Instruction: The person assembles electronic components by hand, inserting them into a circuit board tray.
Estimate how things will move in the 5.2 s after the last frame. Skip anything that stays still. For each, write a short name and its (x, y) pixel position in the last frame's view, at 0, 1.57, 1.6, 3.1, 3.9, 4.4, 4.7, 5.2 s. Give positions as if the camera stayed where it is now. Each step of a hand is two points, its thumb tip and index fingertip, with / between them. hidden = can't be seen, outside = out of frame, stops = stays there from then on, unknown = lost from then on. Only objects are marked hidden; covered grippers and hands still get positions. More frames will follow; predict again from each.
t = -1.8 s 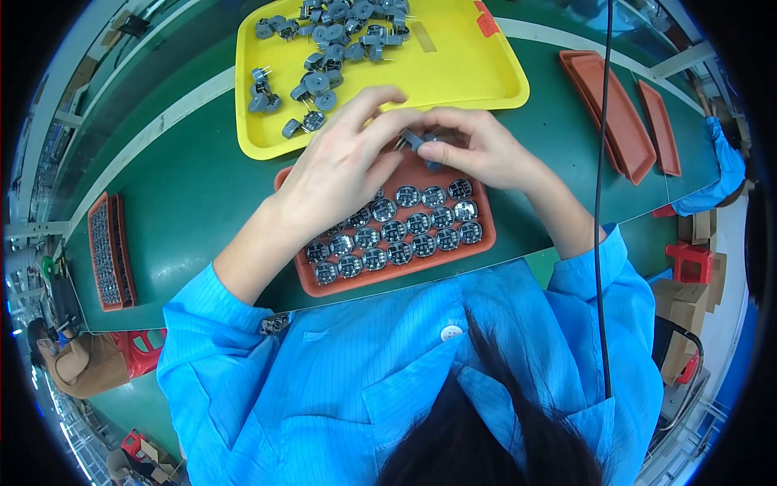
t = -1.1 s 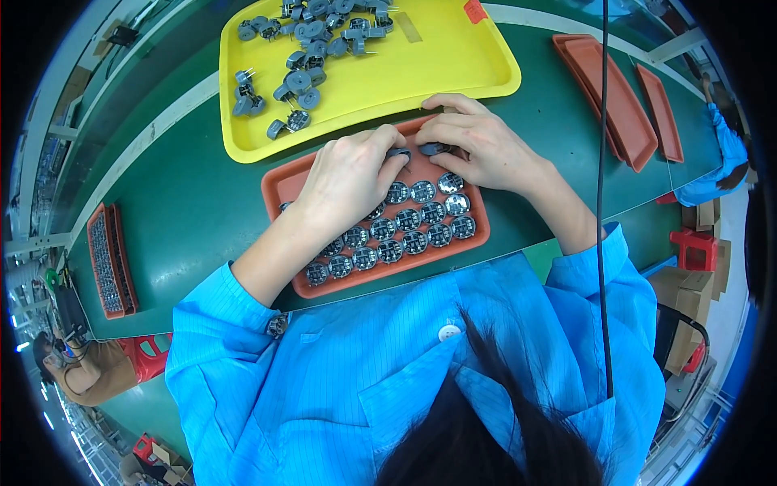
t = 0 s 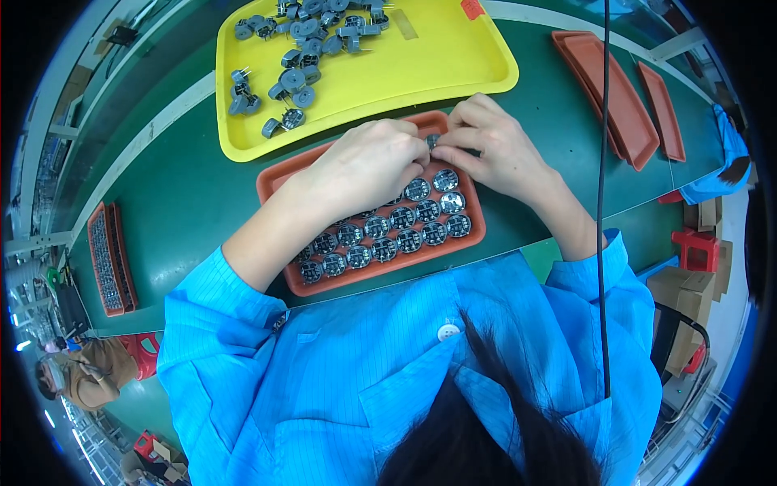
round grey pronged component: (270, 128) (270, 128) (270, 128) (270, 128) (270, 128) (273, 114) (272, 119) (290, 151)
round grey pronged component: (293, 118) (293, 118) (293, 118) (293, 118) (293, 118) (297, 115) (300, 125) (315, 157)
left hand: (417, 166)/(418, 162) (293, 203)/(299, 194) (297, 201)/(303, 191) (345, 176)/(353, 165) (312, 167)/(315, 146) (268, 119)/(270, 108) (271, 122)/(270, 110) (287, 158)/(287, 140)
right hand: (445, 154)/(447, 142) (334, 197)/(317, 200) (340, 194)/(322, 197) (414, 148)/(394, 146) (402, 144)/(382, 141) (310, 104)/(284, 79) (320, 96)/(314, 73) (312, 146)/(317, 145)

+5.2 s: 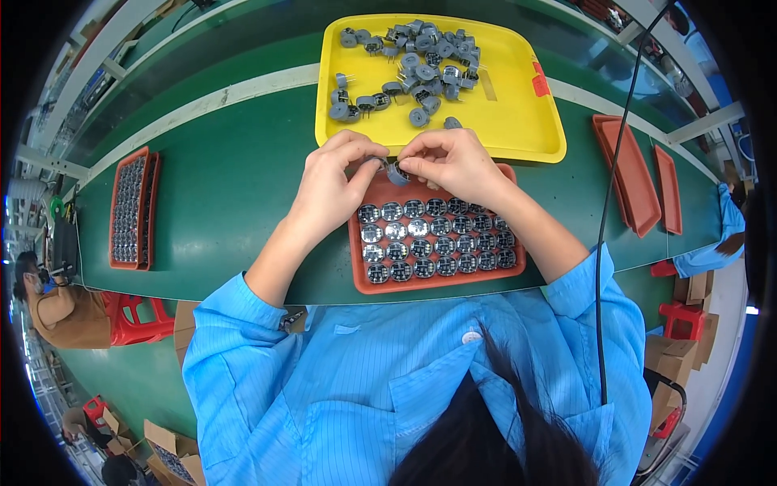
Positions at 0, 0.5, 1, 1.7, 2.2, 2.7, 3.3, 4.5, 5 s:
round grey pronged component: (379, 162) (390, 143) (369, 193) stops
round grey pronged component: (397, 174) (374, 159) (391, 190) stops
round grey pronged component: (419, 117) (419, 117) (419, 117) (420, 117) (407, 134) (418, 192) (404, 190) hidden hidden
round grey pronged component: (452, 124) (452, 124) (452, 124) (444, 129) (448, 135) (436, 192) (439, 187) (480, 181) (474, 186)
round grey pronged component: hidden hidden hidden hidden hidden hidden (439, 104) (482, 125) (493, 126)
round grey pronged component: hidden hidden hidden hidden hidden hidden hidden (464, 112) (458, 134)
left hand: (377, 167)/(380, 151) (376, 141)/(378, 131) (367, 186)/(370, 180) (418, 126)/(425, 112) (407, 135)/(411, 121) (409, 188)/(420, 184) (420, 191)/(412, 183) (470, 175)/(467, 169) (455, 137)/(462, 134)
right hand: (403, 164)/(404, 164) (390, 187)/(382, 175) (393, 195)/(393, 188) (446, 136)/(438, 121) (451, 139)/(448, 127) (435, 186)/(430, 177) (433, 112)/(438, 93) (478, 121)/(475, 117) (489, 130)/(486, 120)

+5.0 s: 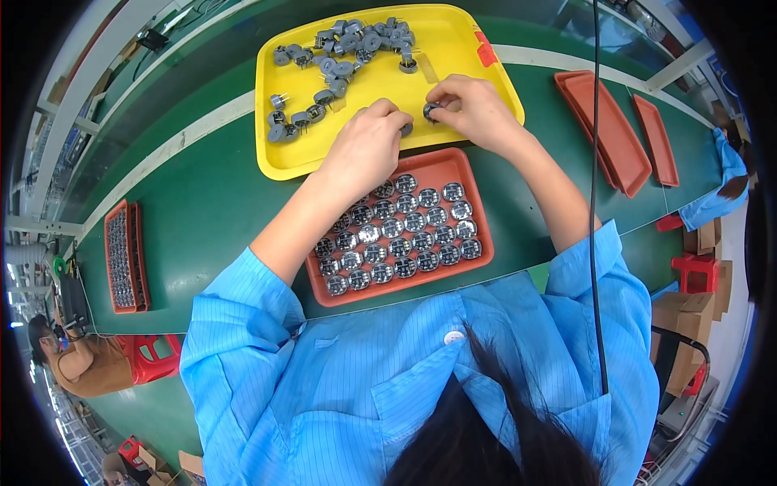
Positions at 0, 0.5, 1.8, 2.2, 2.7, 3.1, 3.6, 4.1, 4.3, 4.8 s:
round grey pronged component: (432, 111) (422, 180) stops
round grey pronged component: (404, 126) (387, 111) (451, 160) (442, 173) stops
left hand: (395, 132)/(404, 127) (375, 121)/(387, 101) (371, 192)/(374, 183) (378, 200)/(373, 193) (337, 205)/(337, 191) (349, 205)/(348, 195) (328, 206)/(325, 194) (333, 213)/(330, 201) (362, 192)/(375, 168) (380, 197)/(391, 158)
right hand: (433, 115)/(428, 106) (426, 175)/(421, 167) (465, 166)/(456, 155) (466, 173)/(451, 164) (447, 171)/(453, 164) (444, 179)/(444, 172) (430, 187)/(428, 176) (463, 160)/(461, 153) (455, 168)/(456, 161) (455, 180)/(452, 170)

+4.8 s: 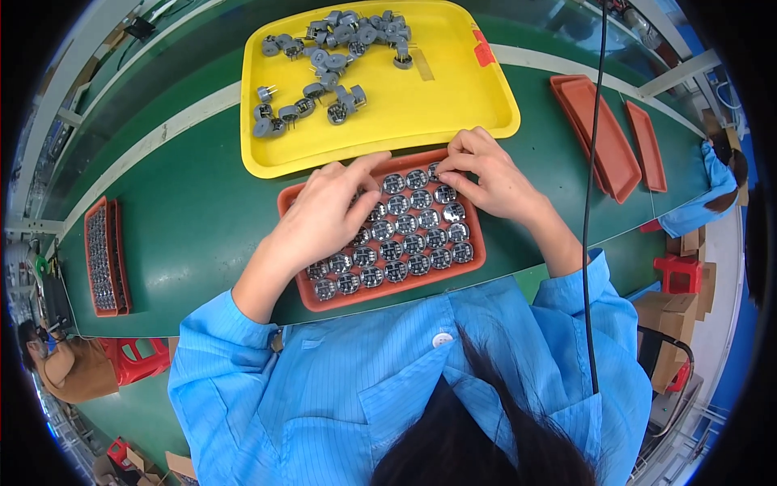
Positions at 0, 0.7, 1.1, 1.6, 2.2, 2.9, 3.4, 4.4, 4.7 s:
round grey pronged component: (364, 256) (364, 256) (364, 256) (364, 257) (385, 251) (372, 257) (377, 254) (369, 254) (367, 250)
left hand: (371, 197)/(383, 156) (376, 195)/(408, 158) (272, 241)/(277, 217) (360, 274)/(357, 257) (383, 271)/(379, 262) (369, 271)/(365, 267) (371, 270)/(368, 261) (365, 269)/(363, 260) (364, 266)/(362, 258)
right hand: (447, 181)/(444, 171) (422, 189)/(421, 178) (491, 183)/(486, 174) (460, 206)/(457, 198) (404, 243)/(395, 239) (545, 147)/(544, 132) (400, 263)/(392, 248) (403, 263)/(400, 255) (403, 263)/(401, 255)

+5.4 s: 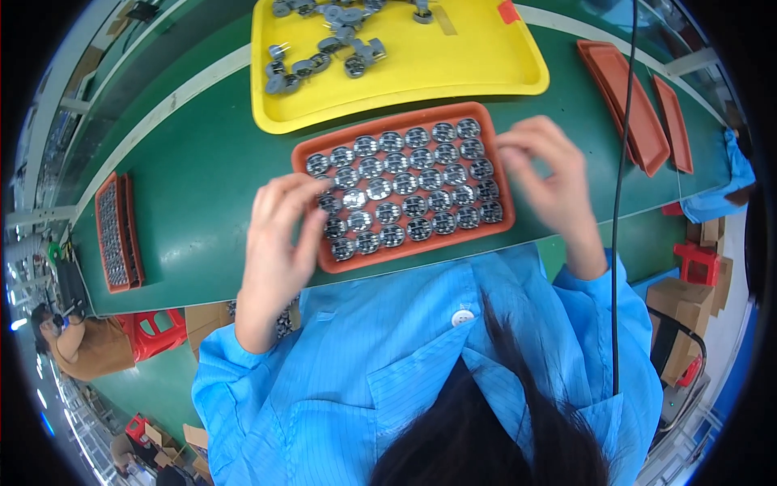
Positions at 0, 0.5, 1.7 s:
red plastic tray of components: (403, 186) (409, 188) (154, 226)
round grey pronged component: (317, 164) hidden (119, 271)
round grey pronged component: (342, 157) hidden (119, 255)
round grey pronged component: (365, 146) hidden (119, 240)
round grey pronged component: (416, 137) (416, 137) (118, 214)
round grey pronged component: (443, 132) (443, 132) (120, 197)
round grey pronged component: (467, 129) (467, 129) (119, 185)
round grey pronged component: (388, 213) (388, 213) (145, 257)
left hand: (323, 215)/(328, 190) (346, 174)/(365, 145) (143, 301)/(133, 282)
right hand: (504, 160)/(501, 146) (506, 157)/(497, 139) (178, 161)/(167, 155)

